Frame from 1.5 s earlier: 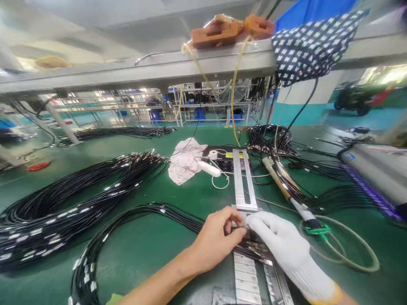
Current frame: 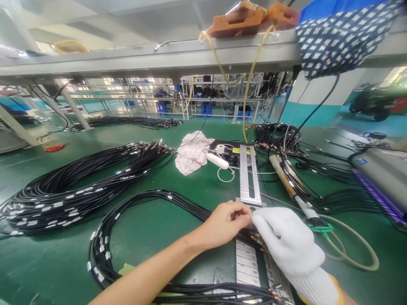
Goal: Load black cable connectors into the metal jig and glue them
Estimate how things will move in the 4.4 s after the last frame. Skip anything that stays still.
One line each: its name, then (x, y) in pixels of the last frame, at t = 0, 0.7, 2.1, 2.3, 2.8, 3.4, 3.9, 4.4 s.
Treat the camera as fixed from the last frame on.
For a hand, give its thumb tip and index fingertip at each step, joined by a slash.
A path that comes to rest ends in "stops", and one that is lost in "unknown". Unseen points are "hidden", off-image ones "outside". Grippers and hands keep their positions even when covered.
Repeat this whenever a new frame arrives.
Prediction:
black cable with metal connector: (247, 213) (247, 210) (244, 203) (245, 206) (245, 208) (245, 209) (246, 209) (242, 209)
left hand: (252, 218)/(253, 225) (237, 207)/(238, 212) (234, 203)/(238, 207) (234, 203)/(237, 209) (234, 205)/(234, 212) (235, 206)/(237, 216) (235, 208)/(241, 215) (235, 207)/(243, 213)
right hand: (259, 215)/(254, 221) (266, 202)/(261, 209) (272, 200)/(265, 207) (273, 197)/(265, 207) (272, 198)/(265, 207) (271, 197)/(264, 206) (267, 201)/(260, 208) (249, 217)/(247, 224)

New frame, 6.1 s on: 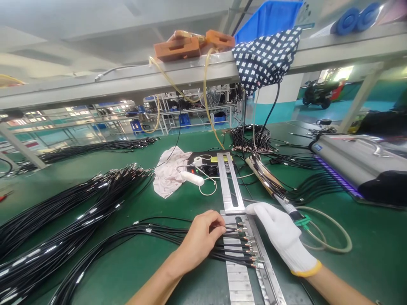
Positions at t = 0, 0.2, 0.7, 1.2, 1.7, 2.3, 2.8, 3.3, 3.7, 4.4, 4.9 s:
black cable with metal connector: (231, 230) (230, 231) (230, 236) (226, 238) (230, 232) (228, 221) (227, 221) (228, 223) stops
left hand: (223, 228)/(224, 232) (224, 231)/(227, 234) (227, 239)/(227, 243) (216, 234)/(223, 245) (219, 231)/(223, 237) (217, 220)/(221, 226) (218, 221)/(221, 225) (217, 222)/(222, 229) (218, 224)/(223, 234) (219, 228)/(230, 232) (221, 232)/(229, 235)

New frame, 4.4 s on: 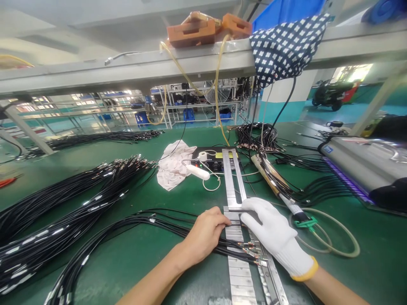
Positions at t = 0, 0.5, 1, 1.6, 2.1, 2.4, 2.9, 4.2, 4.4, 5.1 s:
left hand: (223, 223)/(233, 228) (224, 227)/(232, 231) (219, 234)/(229, 238) (221, 221)/(224, 230) (221, 221)/(225, 230) (222, 222)/(226, 229) (222, 219)/(227, 227) (225, 219)/(224, 222) stops
right hand: (247, 213)/(242, 211) (243, 218)/(240, 202) (246, 210)/(244, 198) (251, 203)/(246, 198) (250, 204)/(245, 200) (250, 205)/(245, 200) (249, 207)/(243, 203) (249, 211)/(242, 206) stops

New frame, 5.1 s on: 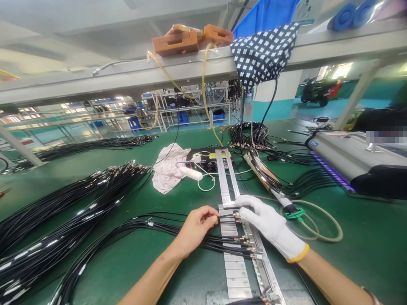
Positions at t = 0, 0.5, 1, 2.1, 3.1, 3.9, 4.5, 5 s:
black cable with metal connector: hidden hidden hidden hidden (229, 239) (228, 226) (229, 222) (229, 222)
left hand: (219, 218)/(220, 220) (218, 222)/(225, 227) (215, 222)/(225, 227) (220, 226)/(230, 232) (216, 233)/(223, 240) (220, 221)/(224, 228) stops
right hand: (239, 208)/(235, 206) (243, 201)/(238, 202) (243, 203)/(238, 202) (237, 215)/(232, 206) (239, 211)/(238, 195) (243, 208)/(237, 199) stops

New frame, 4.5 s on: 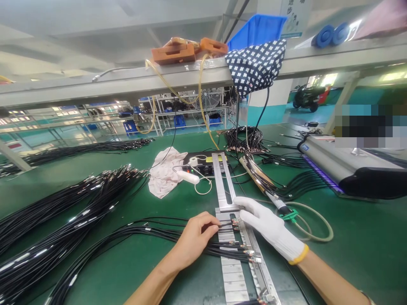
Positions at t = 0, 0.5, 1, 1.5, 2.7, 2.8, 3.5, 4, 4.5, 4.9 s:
black cable with metal connector: (226, 225) (226, 225) (226, 228) (228, 232) (229, 234) (229, 234) (226, 229) stops
black cable with metal connector: hidden hidden hidden hidden hidden hidden (224, 244) (227, 237) (227, 231) (227, 233)
left hand: (218, 225)/(222, 230) (218, 226)/(223, 229) (214, 227)/(223, 230) (215, 230)/(225, 236) (219, 234)/(229, 243) (220, 236)/(229, 243) (211, 243)/(214, 254) (217, 235)/(219, 241) (216, 226)/(219, 233) (217, 230)/(219, 237)
right hand: (240, 212)/(235, 203) (240, 212)/(235, 203) (242, 204)/(236, 200) (243, 203)/(237, 200) (237, 230)/(231, 207) (238, 230)/(231, 205) (237, 216)/(236, 199) (239, 208)/(236, 199) (239, 220)/(233, 204) (240, 212)/(235, 201)

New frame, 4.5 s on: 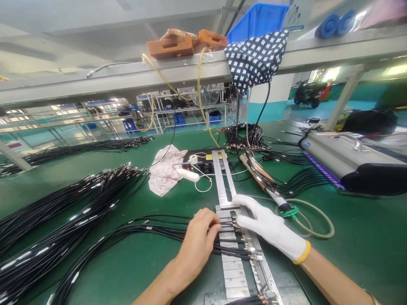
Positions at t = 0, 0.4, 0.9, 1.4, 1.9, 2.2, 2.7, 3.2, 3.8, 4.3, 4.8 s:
black cable with metal connector: hidden hidden hidden hidden hidden hidden (230, 240) (229, 232) stops
left hand: (217, 224)/(219, 230) (217, 227)/(219, 234) (218, 233)/(224, 242) (222, 236)/(227, 246) (221, 236)/(226, 243) (218, 246)/(227, 247) (217, 237)/(224, 245) (219, 229)/(222, 238) (219, 230)/(221, 235) (218, 228)/(220, 232) (218, 226)/(220, 229)
right hand: (239, 217)/(233, 201) (240, 209)/(235, 199) (240, 208)/(236, 200) (238, 216)/(233, 203) (237, 233)/(227, 207) (237, 233)/(229, 206) (237, 216)/(235, 197) (241, 209)/(236, 197) (242, 213)/(235, 200) (242, 215)/(235, 201) (241, 219)/(234, 202)

